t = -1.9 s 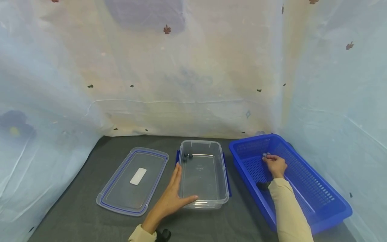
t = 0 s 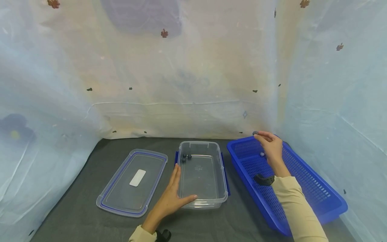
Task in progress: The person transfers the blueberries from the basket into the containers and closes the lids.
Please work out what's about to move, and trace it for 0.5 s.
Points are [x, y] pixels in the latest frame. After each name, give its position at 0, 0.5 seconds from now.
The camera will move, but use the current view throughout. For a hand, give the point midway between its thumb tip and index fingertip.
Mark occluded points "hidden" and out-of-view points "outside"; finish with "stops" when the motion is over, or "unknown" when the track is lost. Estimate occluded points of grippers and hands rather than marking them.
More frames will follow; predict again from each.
blueberry: [255, 133] [237, 129]
right hand: [254, 134] [236, 131]

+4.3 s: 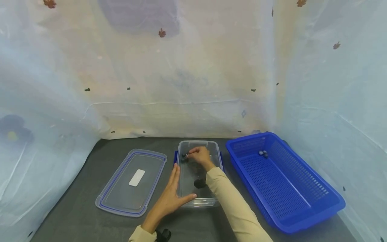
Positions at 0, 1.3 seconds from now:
right hand: [186, 156] [205, 131]

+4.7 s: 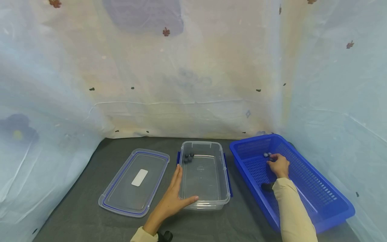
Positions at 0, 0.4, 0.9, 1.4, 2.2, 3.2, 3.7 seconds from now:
blueberry: [270, 159] [270, 159] [271, 157] [273, 155] [275, 144] [266, 133] [251, 130]
right hand: [269, 161] [269, 161] [271, 157] [273, 155] [275, 145] [263, 133] [248, 132]

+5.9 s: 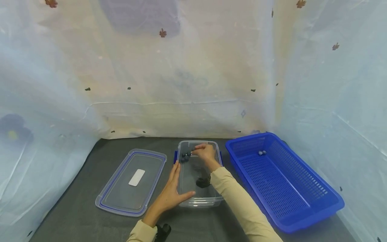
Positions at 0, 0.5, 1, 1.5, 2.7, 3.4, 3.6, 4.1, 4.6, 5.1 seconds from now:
right hand: [191, 151] [190, 156] [190, 157] [190, 158] [182, 146] [193, 136] [198, 135] [211, 134] [231, 131] [247, 131]

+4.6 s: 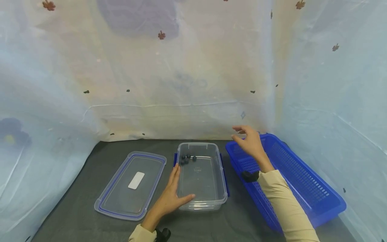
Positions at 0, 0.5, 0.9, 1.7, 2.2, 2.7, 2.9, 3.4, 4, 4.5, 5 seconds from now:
blueberry: [261, 154] [261, 154] [261, 154] [261, 154] [261, 154] [260, 154] [259, 154] [259, 152] [261, 150] [263, 147] [264, 141]
right hand: [231, 132] [247, 133] [255, 138] [262, 148] [261, 154] [261, 155] [260, 155] [259, 155] [261, 151] [263, 147] [263, 143]

